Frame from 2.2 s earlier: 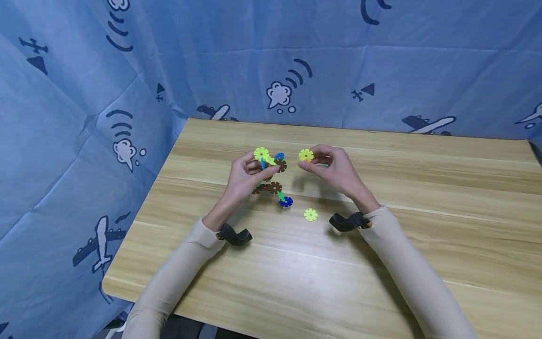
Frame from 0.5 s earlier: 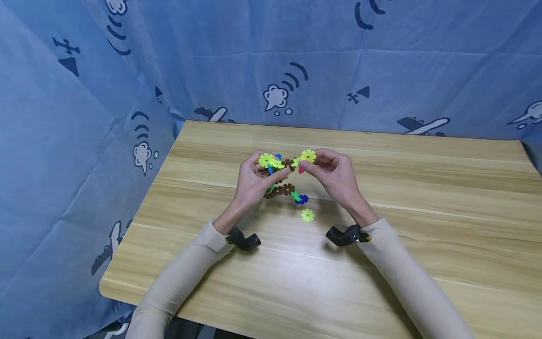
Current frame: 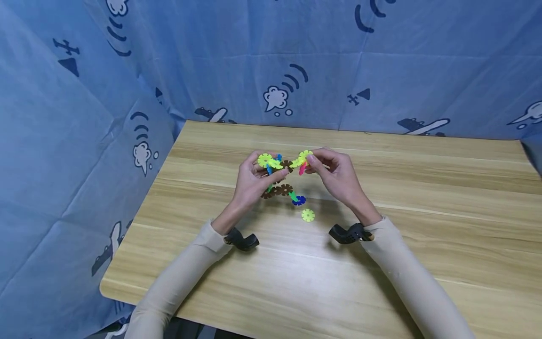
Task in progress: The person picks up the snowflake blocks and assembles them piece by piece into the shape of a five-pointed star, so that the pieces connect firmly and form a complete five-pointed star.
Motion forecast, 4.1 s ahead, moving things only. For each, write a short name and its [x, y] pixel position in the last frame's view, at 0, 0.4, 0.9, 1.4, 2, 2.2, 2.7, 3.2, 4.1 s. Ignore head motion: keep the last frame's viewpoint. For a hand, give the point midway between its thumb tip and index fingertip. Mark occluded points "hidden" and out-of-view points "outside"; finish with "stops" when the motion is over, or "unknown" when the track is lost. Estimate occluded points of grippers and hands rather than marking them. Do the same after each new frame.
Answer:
multicolored snowflake block assembly: [281, 184] [286, 185] [284, 193] [285, 193] [277, 191] [276, 191] [280, 191] [289, 190] [290, 192]
yellow and pink snowflake block cluster: [303, 160] [300, 163] [293, 172] [290, 170] [276, 167] [275, 168] [274, 168] [278, 167] [285, 168]
dark green snowflake block: hidden [278, 163] [278, 163] [298, 168] [318, 173] [319, 173] [318, 176] [313, 169] [302, 177]
left hand: [291, 164] [298, 170] [301, 176] [300, 176] [286, 171] [286, 170] [288, 173] [292, 173] [299, 173]
right hand: [315, 158] [316, 159] [310, 169] [315, 164] [332, 170] [330, 173] [329, 176] [321, 169] [309, 180]

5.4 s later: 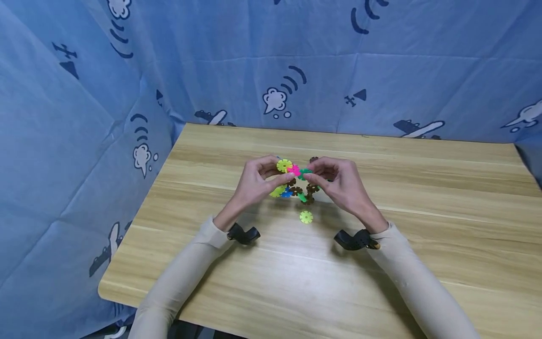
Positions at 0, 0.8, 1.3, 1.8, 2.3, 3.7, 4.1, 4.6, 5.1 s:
multicolored snowflake block assembly: [294, 189] [297, 183] [299, 186] [297, 189] [288, 182] [266, 179] [267, 181] [273, 185] [279, 185]
yellow and pink snowflake block cluster: [287, 168] [292, 162] [289, 169] [280, 173] [268, 167] [242, 169] [242, 170] [245, 173] [252, 173]
dark green snowflake block: [305, 173] [308, 165] [308, 167] [302, 172] [292, 168] [261, 165] [260, 168] [263, 170] [270, 170]
white, blue and green snowflake block cluster: hidden hidden hidden hidden hidden [269, 163] [276, 166] [309, 137] [303, 135]
left hand: [301, 174] [306, 167] [305, 169] [306, 171] [297, 165] [266, 163] [266, 165] [268, 166] [276, 168]
right hand: [314, 176] [317, 169] [319, 167] [315, 171] [310, 164] [285, 164] [292, 171] [319, 142] [314, 141]

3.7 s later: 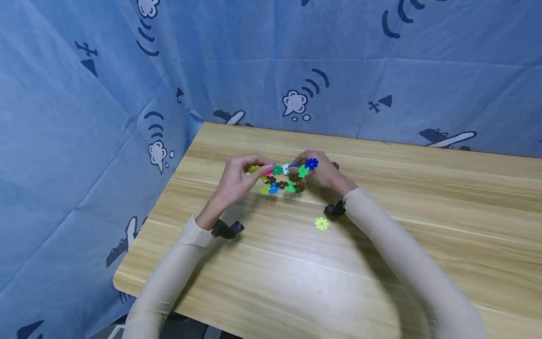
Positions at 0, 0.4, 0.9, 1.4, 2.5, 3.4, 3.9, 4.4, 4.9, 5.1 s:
multicolored snowflake block assembly: [283, 184] [284, 186] [289, 190] [295, 191] [305, 194] stops
yellow and pink snowflake block cluster: [258, 172] [258, 174] [262, 176] [269, 176] [279, 179] [279, 182] [280, 185] stops
dark green snowflake block: [278, 169] [277, 172] [280, 174] [288, 175] [301, 179] [300, 180] [301, 184] stops
white, blue and green snowflake block cluster: [287, 169] [294, 171] [333, 143] [328, 142] [314, 164] [314, 166] stops
left hand: [283, 167] [283, 169] [285, 171] [293, 173] [305, 178] [305, 178] [306, 182] stops
right hand: [302, 168] [308, 176] [338, 148] [335, 148] [319, 170] [319, 174] [320, 179] stops

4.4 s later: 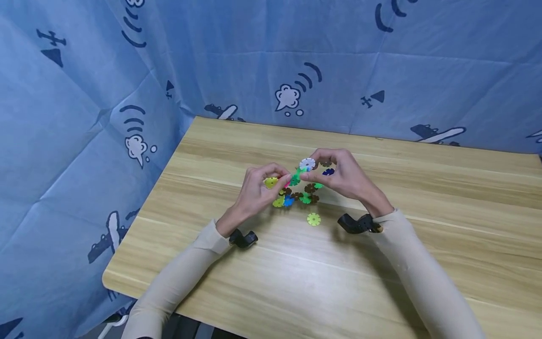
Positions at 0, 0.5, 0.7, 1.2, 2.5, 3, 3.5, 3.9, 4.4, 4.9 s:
dark green snowflake block: [295, 179] [295, 178] [296, 178] [296, 180] [297, 175] [292, 179] [292, 182] [286, 177] [280, 171] [278, 172]
white, blue and green snowflake block cluster: [307, 167] [308, 166] [309, 164] [309, 166] [308, 162] [302, 169] [304, 172] [297, 167] [290, 160] [289, 164]
left hand: [299, 178] [301, 176] [301, 176] [301, 177] [302, 173] [311, 176] [316, 180] [308, 174] [304, 167] [303, 169]
right hand: [313, 175] [315, 175] [315, 174] [315, 176] [323, 159] [317, 168] [321, 169] [344, 170] [321, 214] [327, 214]

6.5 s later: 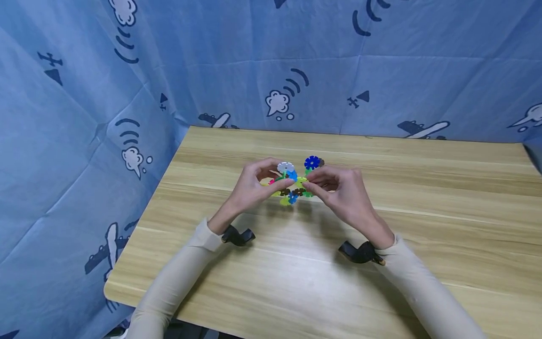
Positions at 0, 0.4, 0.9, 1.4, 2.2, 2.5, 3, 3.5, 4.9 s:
dark green snowflake block: [279, 178] [279, 178] [280, 178] [277, 181] [271, 179] [269, 179] [267, 178] [271, 176] [278, 174]
white, blue and green snowflake block cluster: [286, 169] [286, 170] [286, 169] [283, 170] [277, 168] [275, 168] [273, 166] [277, 164] [282, 164]
yellow snowflake block: [301, 181] [300, 180] [301, 178] [298, 179] [291, 179] [289, 178] [288, 175] [292, 173] [299, 169]
gray-brown snowflake block: [321, 162] [321, 162] [321, 162] [321, 162] [321, 162] [318, 163] [322, 167] [325, 162] [309, 167]
left hand: [301, 177] [300, 176] [301, 176] [299, 176] [293, 174] [292, 173] [290, 171] [293, 169] [299, 168]
right hand: [314, 184] [313, 184] [314, 180] [313, 181] [337, 158] [327, 162] [330, 167] [336, 159] [321, 164]

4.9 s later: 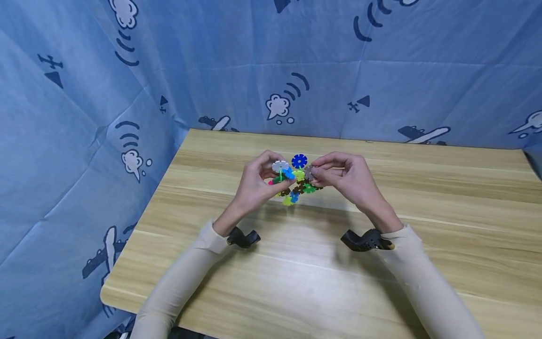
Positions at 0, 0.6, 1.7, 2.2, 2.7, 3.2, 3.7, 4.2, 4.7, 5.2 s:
multicolored snowflake block assembly: [292, 186] [292, 187] [296, 189] [297, 197] [295, 197] [294, 196] [293, 197] [295, 193] [298, 191] [316, 198]
yellow and pink snowflake block cluster: [271, 182] [270, 185] [272, 186] [273, 189] hidden hidden hidden hidden hidden [293, 208]
dark green snowflake block: [278, 179] [278, 182] [279, 183] [280, 187] [276, 187] [277, 184] [277, 186] [277, 184] [280, 181] [300, 193]
white, blue and green snowflake block cluster: [282, 169] [283, 171] [284, 173] [286, 177] [282, 176] [278, 175] [278, 177] [277, 176] [280, 173] [296, 177]
yellow snowflake block: [299, 174] [300, 177] [299, 180] [302, 186] [298, 182] [293, 182] [294, 184] [294, 181] [297, 177] [311, 180]
gray-brown snowflake block: [309, 173] [309, 176] [310, 181] [313, 189] [309, 184] [305, 184] [304, 185] [304, 181] [306, 178] hidden
left hand: [298, 173] [299, 176] [305, 178] [307, 186] [303, 185] [306, 185] [309, 187] [310, 186] [312, 179] [313, 171]
right hand: [322, 169] [322, 172] [325, 167] [312, 176] [320, 179] [325, 181] [325, 184] [324, 180] [326, 173] [336, 166]

